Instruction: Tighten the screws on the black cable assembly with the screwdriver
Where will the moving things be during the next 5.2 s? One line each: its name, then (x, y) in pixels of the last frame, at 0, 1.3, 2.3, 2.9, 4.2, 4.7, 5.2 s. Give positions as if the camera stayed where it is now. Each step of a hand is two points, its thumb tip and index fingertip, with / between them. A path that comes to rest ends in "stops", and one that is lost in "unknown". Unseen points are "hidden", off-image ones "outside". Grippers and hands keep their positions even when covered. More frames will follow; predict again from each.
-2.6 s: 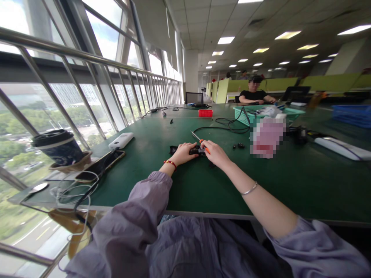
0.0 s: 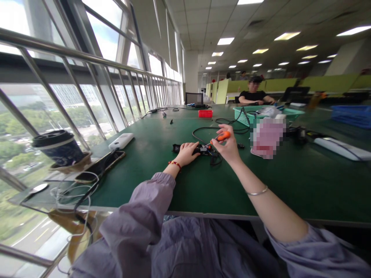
orange-handled screwdriver: (219, 140) (218, 137) (220, 142) (222, 141) (227, 141) (223, 142) (223, 141)
right hand: (213, 139)/(218, 128) (214, 138)/(221, 125) (215, 137)/(219, 129) (216, 136)/(218, 132) (225, 136)/(222, 141) (218, 137)/(219, 136) (218, 134)/(221, 133)

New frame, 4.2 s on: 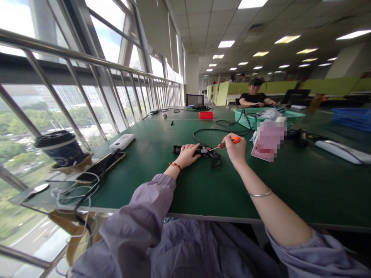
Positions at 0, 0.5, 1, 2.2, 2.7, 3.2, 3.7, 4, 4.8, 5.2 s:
orange-handled screwdriver: (228, 143) (224, 144) (224, 143) (221, 137) (224, 140) (210, 154) (208, 155) (208, 155) (221, 142) (222, 145)
black cable assembly: (197, 151) (197, 151) (197, 151) (197, 151) (197, 151) (183, 149) (134, 144) (131, 145) (181, 143) (198, 150)
left hand: (200, 155)/(201, 145) (200, 155)/(200, 145) (199, 155)/(200, 145) (200, 155)/(200, 145) (196, 151)/(196, 144) (182, 152)/(178, 147) (139, 147)/(130, 146) (127, 149)/(124, 144) (178, 147)/(180, 142) (189, 149)/(190, 143)
right hand: (226, 139)/(223, 144) (218, 139)/(219, 138) (219, 136)/(222, 136) (218, 139)/(224, 129) (218, 139)/(223, 129) (205, 156)/(202, 155) (204, 159)/(201, 157) (203, 160)/(200, 157) (215, 145)/(215, 139) (217, 147)/(217, 144)

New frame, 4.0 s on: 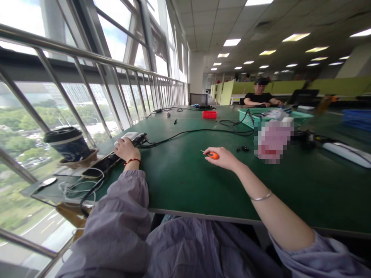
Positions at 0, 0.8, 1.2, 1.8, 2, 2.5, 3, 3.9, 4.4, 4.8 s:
orange-handled screwdriver: (212, 154) (226, 141) (226, 145) (223, 147) (222, 147) (222, 148) (222, 148) (217, 149) stops
black cable assembly: (136, 142) (185, 142) (202, 149) stops
left hand: (131, 146)/(129, 141) (182, 145)/(183, 140) (192, 148)/(193, 142) (149, 148)/(146, 144) (150, 149)/(153, 146) (152, 151)/(156, 147) (152, 154)/(156, 151) (190, 160)/(193, 163) (198, 148)/(202, 148) (200, 148)/(204, 148)
right hand: (207, 159)/(204, 156) (219, 144)/(219, 139) (221, 147)/(221, 143) (218, 151)/(217, 147) (218, 151)/(217, 147) (217, 152)/(216, 148) (217, 153)/(216, 148) (210, 156)/(213, 149) (208, 156)/(210, 149) (209, 156)/(209, 149)

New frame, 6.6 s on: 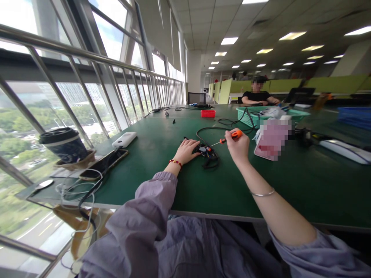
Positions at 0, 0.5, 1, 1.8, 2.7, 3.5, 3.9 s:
orange-handled screwdriver: (228, 138) (225, 140) (225, 141) stops

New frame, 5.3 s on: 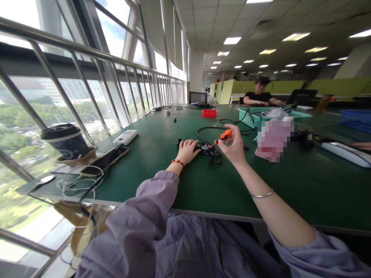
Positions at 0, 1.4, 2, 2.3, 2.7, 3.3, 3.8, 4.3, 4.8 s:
right hand: (219, 139)/(223, 129) (221, 136)/(220, 143) (220, 137)/(220, 144) (219, 138)/(219, 144) (219, 137)/(219, 143) (219, 138)/(220, 141) (217, 139)/(220, 132) (216, 138)/(223, 128) (217, 138)/(216, 138)

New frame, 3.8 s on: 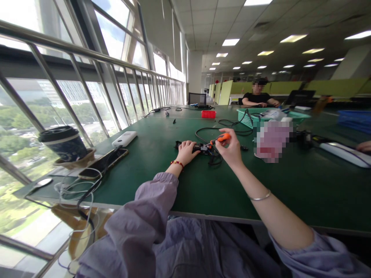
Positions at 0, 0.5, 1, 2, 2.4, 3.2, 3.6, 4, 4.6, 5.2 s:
orange-handled screwdriver: (219, 140) (220, 141) (221, 145) (218, 147) (216, 148) (224, 141) (220, 144) (220, 145) (223, 148) (214, 148)
black cable assembly: (197, 148) (197, 148) (197, 148) (135, 141) (135, 143) (203, 149) (203, 149) (203, 149) (204, 150) (202, 147)
left hand: (200, 151)/(197, 144) (199, 151)/(197, 144) (199, 151)/(197, 144) (139, 145)/(134, 142) (129, 144)/(131, 141) (203, 153)/(204, 147) (159, 143)/(162, 137) (143, 148)/(148, 141) (162, 150)/(166, 153) (199, 152)/(204, 153)
right hand: (216, 140)/(219, 133) (215, 140)/(222, 129) (216, 140)/(215, 139) (214, 144)/(212, 149) (210, 146)/(210, 150) (218, 143)/(218, 141) (216, 150)/(215, 145) (216, 150)/(215, 146) (219, 157)/(218, 148) (207, 154)/(211, 150)

